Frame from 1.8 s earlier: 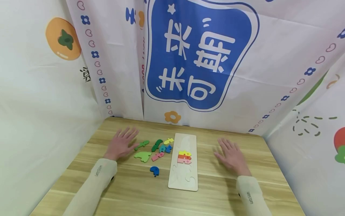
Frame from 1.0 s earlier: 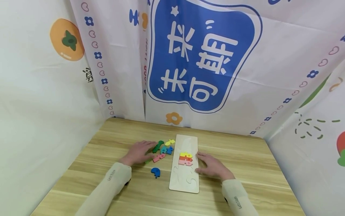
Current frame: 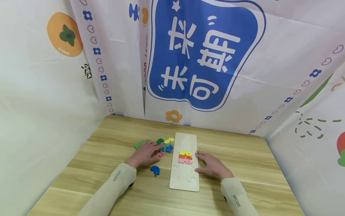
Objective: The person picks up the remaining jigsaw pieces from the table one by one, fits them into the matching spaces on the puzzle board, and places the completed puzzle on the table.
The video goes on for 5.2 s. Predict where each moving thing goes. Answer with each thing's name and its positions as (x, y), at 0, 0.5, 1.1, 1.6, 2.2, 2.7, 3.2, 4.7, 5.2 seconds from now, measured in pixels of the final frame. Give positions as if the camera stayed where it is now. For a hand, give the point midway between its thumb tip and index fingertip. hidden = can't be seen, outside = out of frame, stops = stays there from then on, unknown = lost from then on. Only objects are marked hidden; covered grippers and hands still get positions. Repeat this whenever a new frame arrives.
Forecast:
pink puzzle piece: (160, 155) (159, 156) (161, 153) (165, 153) (178, 161) (185, 165) stops
left hand: (157, 151) (155, 153) (156, 151) (159, 152) (173, 159) (179, 163) (179, 165) (167, 160) (155, 154)

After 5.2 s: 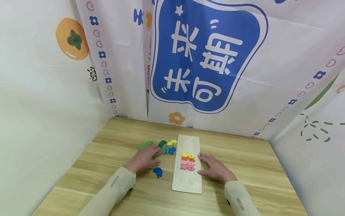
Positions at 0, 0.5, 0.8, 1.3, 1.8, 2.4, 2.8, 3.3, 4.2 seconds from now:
left hand: (158, 155) (162, 149) (167, 150) (165, 149) (150, 144) (157, 145) (156, 143) (157, 145) (158, 141)

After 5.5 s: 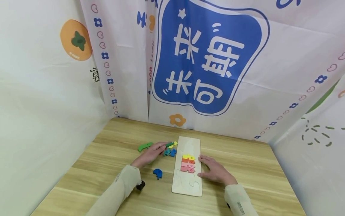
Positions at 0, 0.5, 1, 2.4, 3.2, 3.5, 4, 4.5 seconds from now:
dark green puzzle piece: (169, 145) (170, 154) (171, 154) (189, 174) stops
left hand: (164, 145) (166, 152) (168, 154) (185, 174) (184, 174) (184, 174) (183, 174) (180, 170)

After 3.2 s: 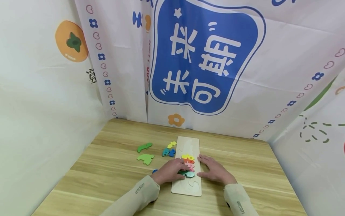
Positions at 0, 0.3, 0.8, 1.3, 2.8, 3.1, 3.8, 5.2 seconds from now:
long bright green puzzle piece: (144, 147) (144, 147) (144, 147) (144, 147) (146, 146) (146, 146) (146, 146) (151, 142)
left hand: (183, 174) (183, 174) (182, 174) (179, 170) (143, 147) (143, 147) (142, 146) (148, 140)

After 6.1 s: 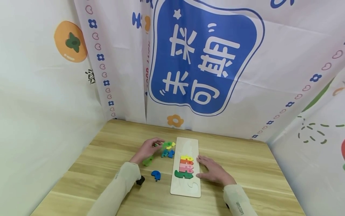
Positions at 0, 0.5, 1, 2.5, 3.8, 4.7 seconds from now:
long bright green puzzle piece: (167, 145) (182, 149) (186, 153) (188, 155) (185, 154) (185, 154)
left hand: (159, 144) (175, 147) (181, 149) (181, 152) (158, 151) (168, 145)

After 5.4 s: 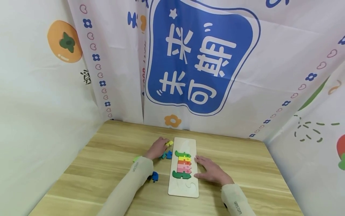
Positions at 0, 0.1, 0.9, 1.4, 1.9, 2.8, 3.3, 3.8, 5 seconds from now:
pale yellow puzzle piece: (169, 143) (169, 143) (167, 146) (164, 144) (166, 143) (168, 145) (170, 146) (179, 148) (185, 151)
left hand: (164, 143) (164, 142) (161, 143) (159, 142) (161, 141) (163, 143) (166, 144) (174, 145) (180, 146)

